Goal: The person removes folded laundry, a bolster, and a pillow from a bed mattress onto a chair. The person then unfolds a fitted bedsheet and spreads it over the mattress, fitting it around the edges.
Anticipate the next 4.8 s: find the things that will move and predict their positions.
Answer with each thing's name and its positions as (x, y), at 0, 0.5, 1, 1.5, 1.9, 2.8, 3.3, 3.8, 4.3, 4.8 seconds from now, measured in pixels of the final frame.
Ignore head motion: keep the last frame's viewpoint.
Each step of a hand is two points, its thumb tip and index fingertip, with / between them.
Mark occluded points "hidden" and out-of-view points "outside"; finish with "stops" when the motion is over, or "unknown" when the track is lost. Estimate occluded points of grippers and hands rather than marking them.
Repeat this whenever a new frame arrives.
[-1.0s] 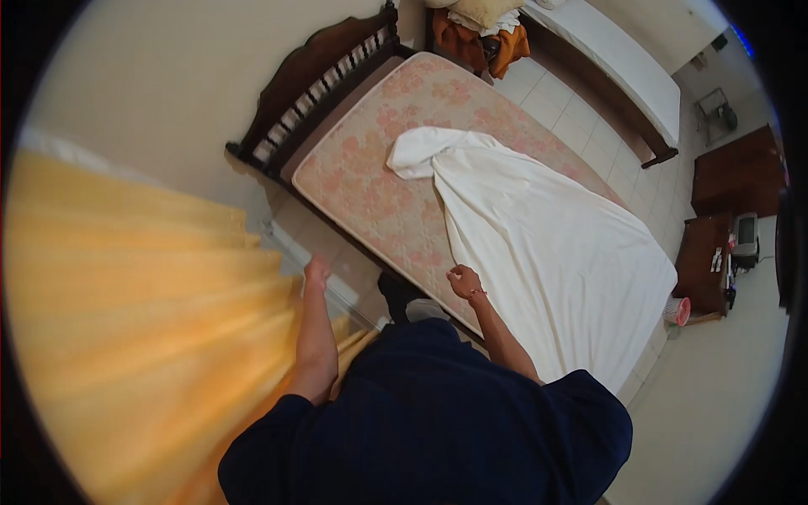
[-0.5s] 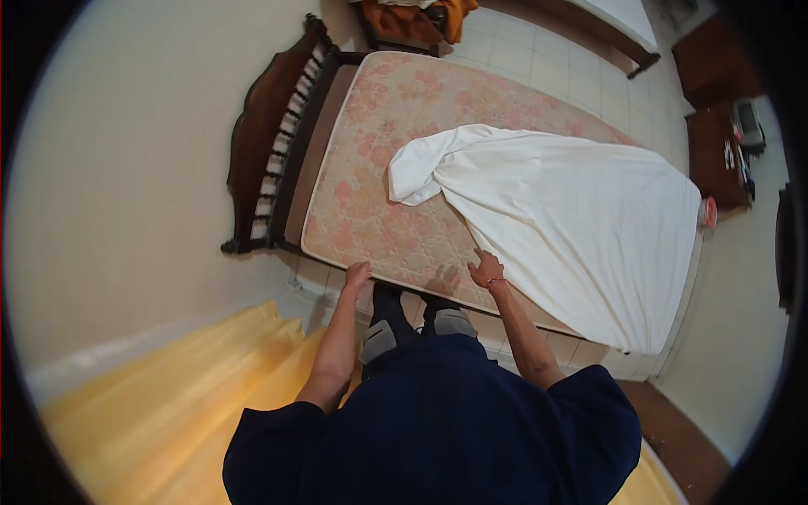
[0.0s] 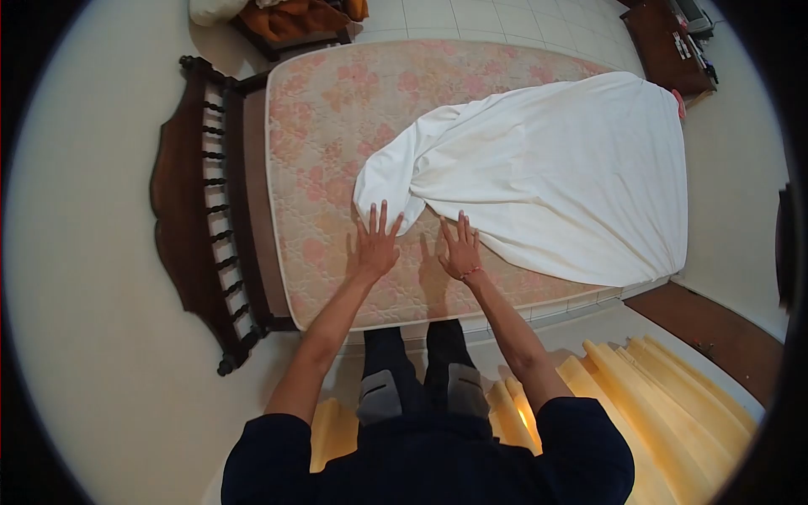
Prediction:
white fitted bedsheet: (549, 177) (533, 169) (497, 143) (499, 157) (504, 161) (482, 184) (472, 170) (474, 176) (451, 185) (460, 179)
left hand: (398, 248)/(401, 211) (336, 158)/(336, 152) (353, 152)/(351, 143) (439, 187)/(429, 169) (413, 160)/(401, 147) (310, 265)/(311, 258) (323, 225)/(318, 213) (297, 249)/(305, 257) (350, 278)/(345, 266) (345, 246)/(341, 219)
right hand: (440, 255)/(443, 216) (455, 202)/(448, 183) (478, 214)/(469, 198) (466, 247)/(453, 226) (497, 242)/(488, 221) (434, 277)/(442, 266) (440, 230)/(459, 214) (446, 260)/(447, 249) (391, 269)/(390, 252) (401, 231)/(404, 235)

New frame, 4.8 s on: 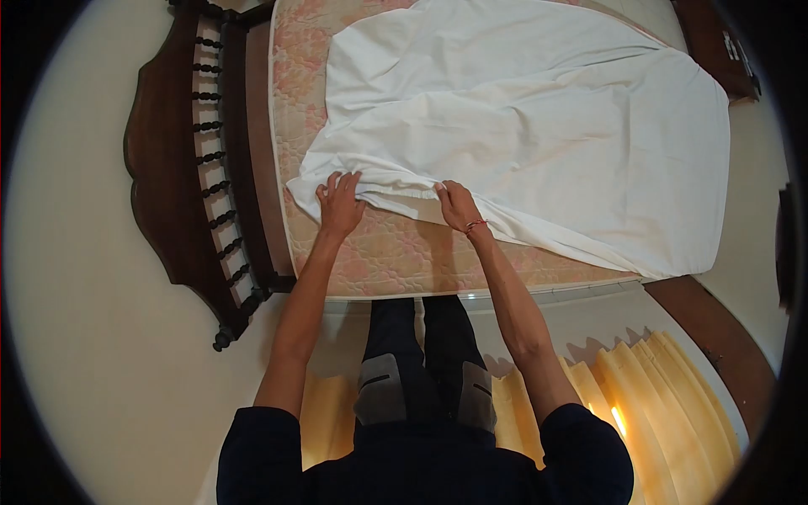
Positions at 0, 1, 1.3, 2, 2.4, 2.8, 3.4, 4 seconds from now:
white fitted bedsheet: (511, 133) (494, 139) (471, 173) (452, 206) (429, 201) (438, 196) (468, 183) (546, 195)
left hand: (364, 203)/(360, 169) (334, 235)/(331, 230) (295, 255)/(306, 243) (275, 284)/(275, 279) (280, 277)/(279, 276) (286, 286)/(288, 272) (295, 274)/(293, 263) (303, 249)/(304, 243)
right hand: (435, 189)/(438, 193) (400, 251)/(405, 241) (369, 302)/(374, 294) (334, 309)/(337, 305) (328, 300)/(333, 293) (334, 288)/(340, 278) (349, 295)/(353, 286) (437, 350)/(446, 338)

